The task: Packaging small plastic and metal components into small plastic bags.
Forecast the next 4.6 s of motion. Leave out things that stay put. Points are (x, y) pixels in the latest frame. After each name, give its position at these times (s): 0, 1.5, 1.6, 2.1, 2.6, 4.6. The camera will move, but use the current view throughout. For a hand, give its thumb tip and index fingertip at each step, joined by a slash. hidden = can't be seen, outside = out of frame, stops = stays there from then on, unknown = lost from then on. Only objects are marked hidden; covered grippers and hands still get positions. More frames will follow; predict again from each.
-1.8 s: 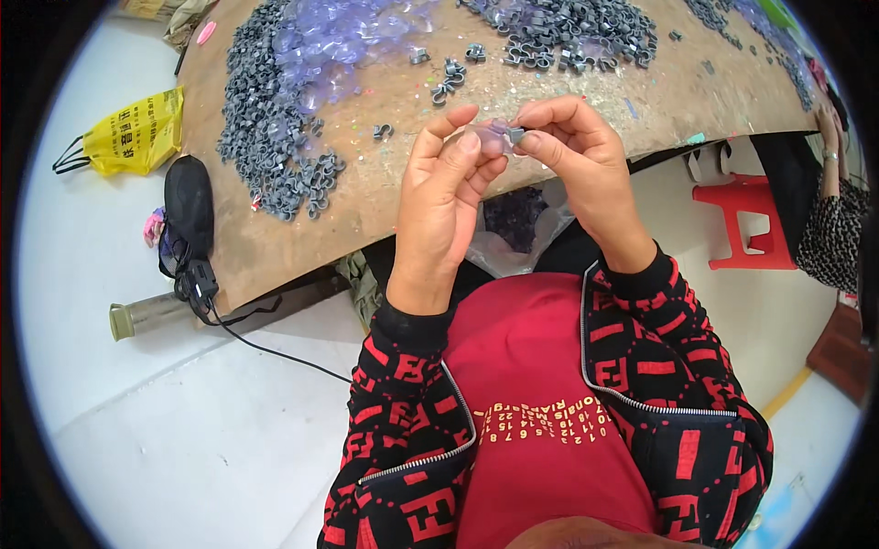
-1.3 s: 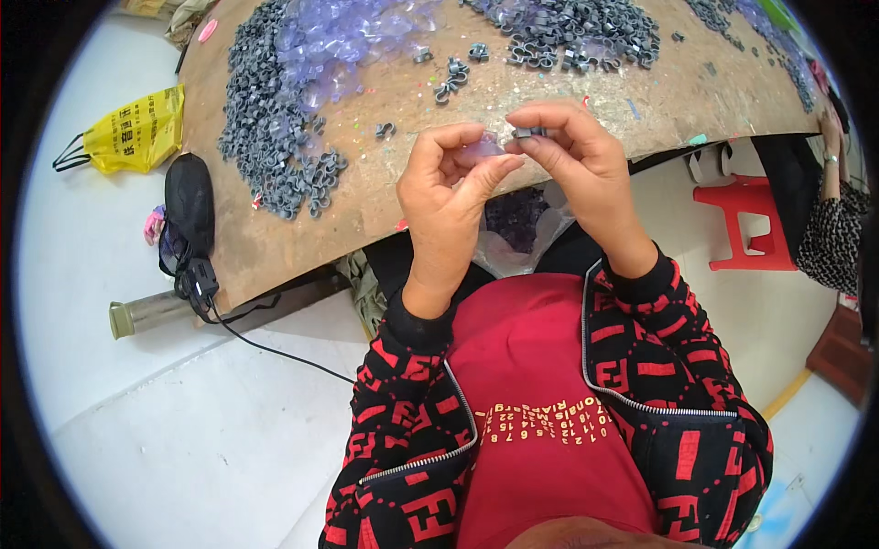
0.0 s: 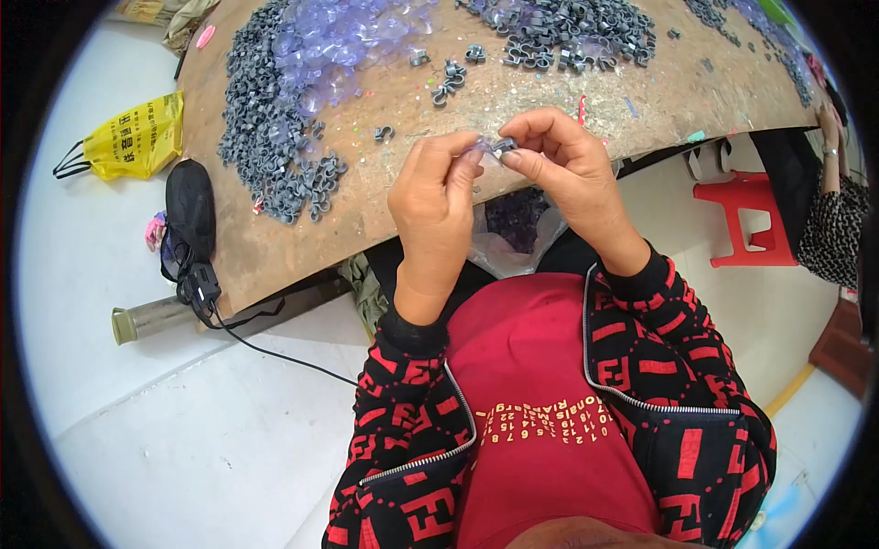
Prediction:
translucent purple plastic piece: (479, 148) (488, 169) (487, 172) (490, 194) (476, 162) (492, 160)
left hand: (470, 153)/(468, 140) (488, 170)/(490, 156) (488, 170)/(492, 161) (481, 190)/(490, 193) (463, 162)/(476, 145) (488, 170)/(484, 152)
right hand: (512, 156)/(505, 133) (515, 164)/(508, 145) (512, 165)/(506, 145) (528, 197)/(508, 186) (503, 162)/(486, 142) (512, 166)/(512, 150)

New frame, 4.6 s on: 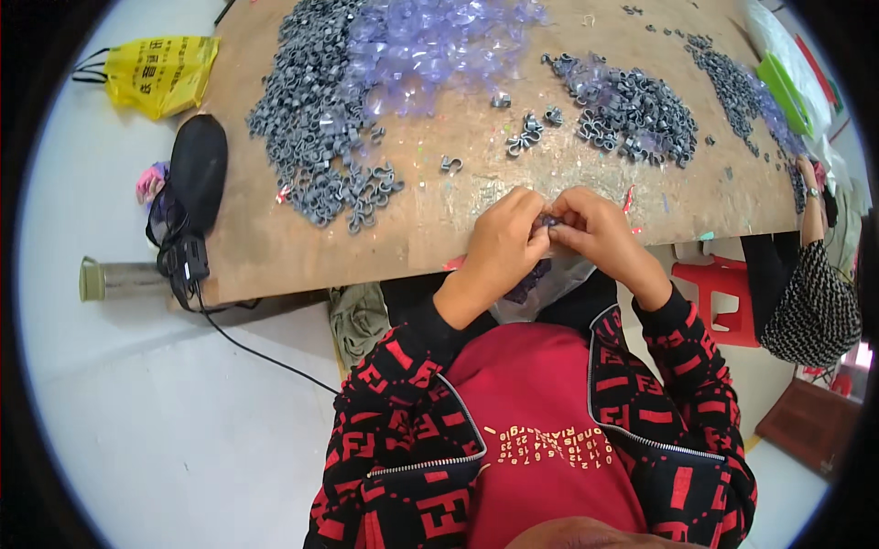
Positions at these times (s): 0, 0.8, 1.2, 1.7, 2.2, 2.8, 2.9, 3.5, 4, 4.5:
grey plastic clip: (450, 165) (543, 186) (588, 199) (580, 211) (574, 210) (587, 217) (593, 218) (582, 237) stops
translucent purple plastic piece: hidden hidden hidden hidden (330, 107) (551, 216) (551, 219) (559, 238) stops
left hand: (538, 231)/(541, 215) (434, 188)/(426, 164) (381, 106)/(381, 88) (408, 111)/(402, 106) (339, 110)/(333, 107) (548, 219)/(545, 195) (546, 222)/(547, 200) (556, 234)/(550, 211) (550, 237)/(555, 218) (553, 235)/(551, 223)
right hand: (557, 232)/(561, 217) (476, 188)/(461, 174) (584, 203)/(579, 188) (575, 213)/(571, 200) (580, 209)/(574, 194) (596, 220)/(585, 194) (601, 220)/(592, 197) (586, 245)/(587, 219) (581, 247)/(580, 224) (582, 246)/(577, 227)

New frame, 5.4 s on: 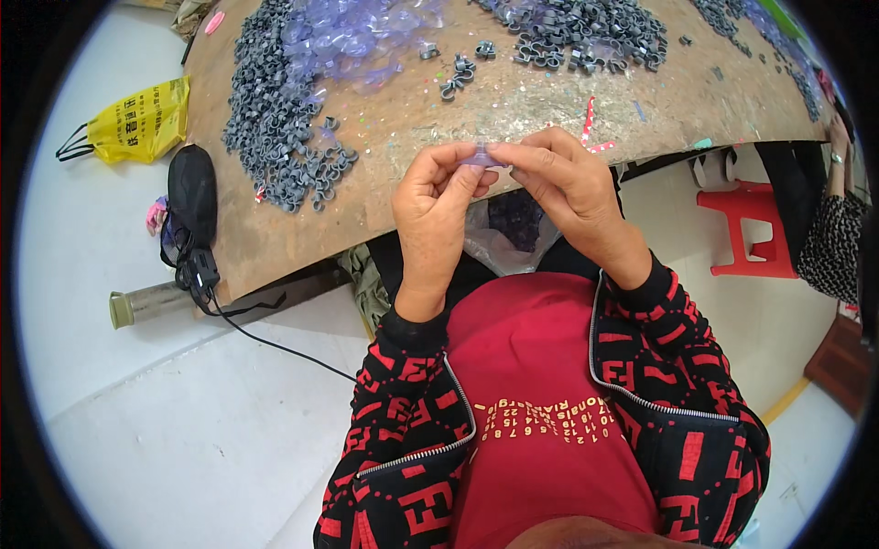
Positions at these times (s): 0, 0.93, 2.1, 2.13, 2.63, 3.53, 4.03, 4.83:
translucent purple plastic piece: (481, 158) (496, 171) (490, 166) (489, 166) (494, 161) (502, 160) hidden hidden
left hand: (473, 162)/(474, 147) (492, 169)/(496, 160) (481, 171)/(489, 163) (476, 168)/(484, 157) (486, 174)/(491, 142) (499, 165)/(496, 156) (512, 165)/(509, 154) (522, 242)/(523, 216)
right hand: (523, 172)/(498, 151) (528, 165)/(519, 147) (521, 169)/(507, 144) (519, 159)/(504, 130) (518, 162)/(508, 143) (519, 165)/(516, 154) (532, 169)/(528, 158) (460, 103)/(446, 88)

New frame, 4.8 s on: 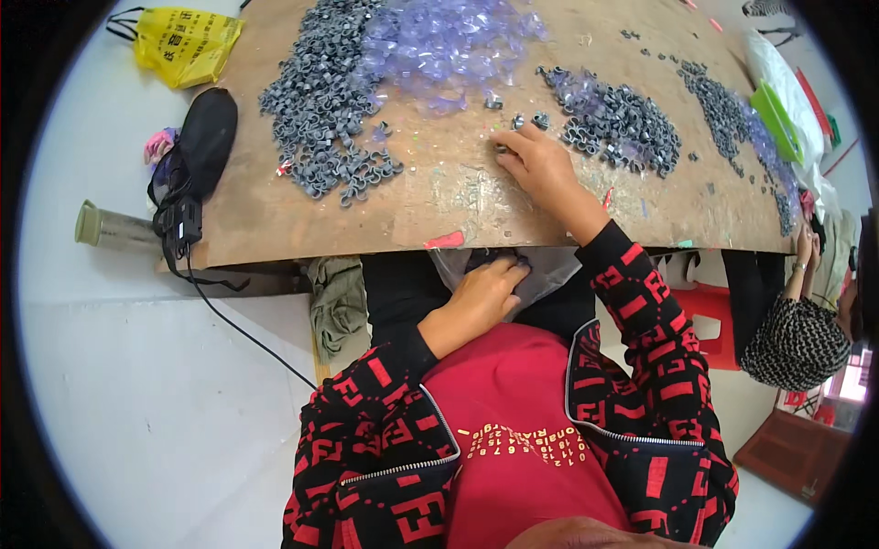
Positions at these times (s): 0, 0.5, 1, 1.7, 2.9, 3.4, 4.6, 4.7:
grey plastic clip: (501, 147) (531, 169) (547, 157) (565, 165) (564, 198) hidden (581, 194) (573, 197)
translucent purple plastic piece: hidden hidden (487, 137) (529, 174) (537, 189) stops
left hand: (516, 292)/(524, 269) (430, 102)/(426, 85) (491, 142)/(489, 132) (522, 174)/(528, 151) (534, 188)/(536, 172) (537, 193)/(533, 185) (525, 190)/(531, 177) (527, 191)/(532, 180)
right hand: (504, 155)/(497, 138) (536, 175)/(533, 157) (550, 162)/(541, 146) (563, 180)/(565, 151) (569, 201)/(564, 184) unknown

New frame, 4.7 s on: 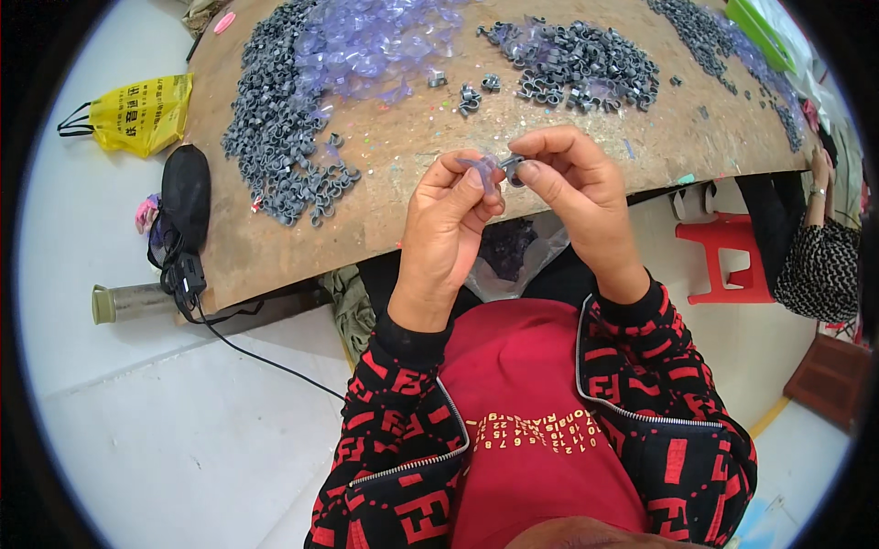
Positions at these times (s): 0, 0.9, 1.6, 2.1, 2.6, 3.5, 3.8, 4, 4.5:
grey plastic clip: (512, 167) (508, 168) (503, 165) (498, 166) (496, 170) (494, 174) (495, 181) (497, 177) (495, 191)
translucent purple plastic piece: (483, 172) (484, 171) (485, 172) (480, 175) (499, 197) (481, 177) (482, 182) (483, 181) (486, 189)
left hand: (471, 171)/(478, 157) (477, 175)/(472, 160) (478, 176)/(482, 162) (475, 181)/(479, 166) (491, 194)/(501, 191) (478, 192)/(481, 164) (483, 191)/(483, 171) (487, 186)/(483, 164) (489, 200)/(485, 159)
right hand: (526, 173)/(515, 140) (516, 178)/(511, 159) (514, 170)/(502, 149) (508, 173)/(501, 155) (526, 198)/(512, 184) (503, 180)/(498, 165) (505, 186)/(504, 173) (507, 183)/(506, 168) (510, 198)/(506, 184)

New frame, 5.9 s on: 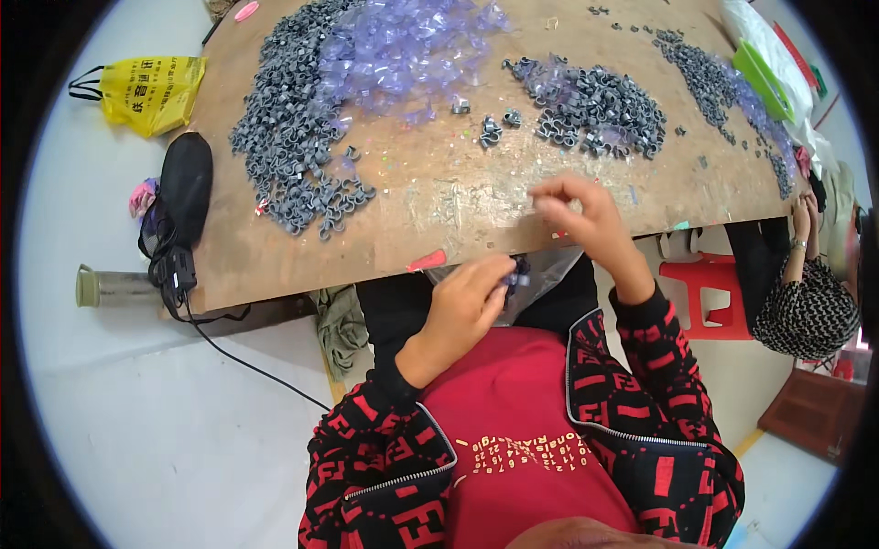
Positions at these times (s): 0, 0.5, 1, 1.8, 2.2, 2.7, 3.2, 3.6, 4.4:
translucent purple plastic piece: (419, 117) (422, 115) (472, 190) (443, 222) (460, 220) (479, 227) (488, 235) stops
grey plastic clip: (489, 140) (489, 140) (489, 140) (497, 150) (486, 197) (500, 214) (531, 223) (522, 232) (528, 230)
left hand: (503, 284)/(511, 257) (504, 296)/(514, 278) (445, 220)/(449, 205) (436, 227)/(436, 215) (455, 223)/(457, 211) (470, 231)/(471, 221) (481, 239)/(483, 219) (491, 241)/(488, 221) (485, 238)/(489, 224)
right hand: (539, 207)/(532, 194) (441, 110)/(428, 98) (489, 188)/(480, 178) (494, 157)/(493, 144) (491, 196)/(496, 190) (510, 218)/(503, 199) (544, 228)/(529, 207) (528, 240)/(522, 217) (532, 242)/(528, 213)

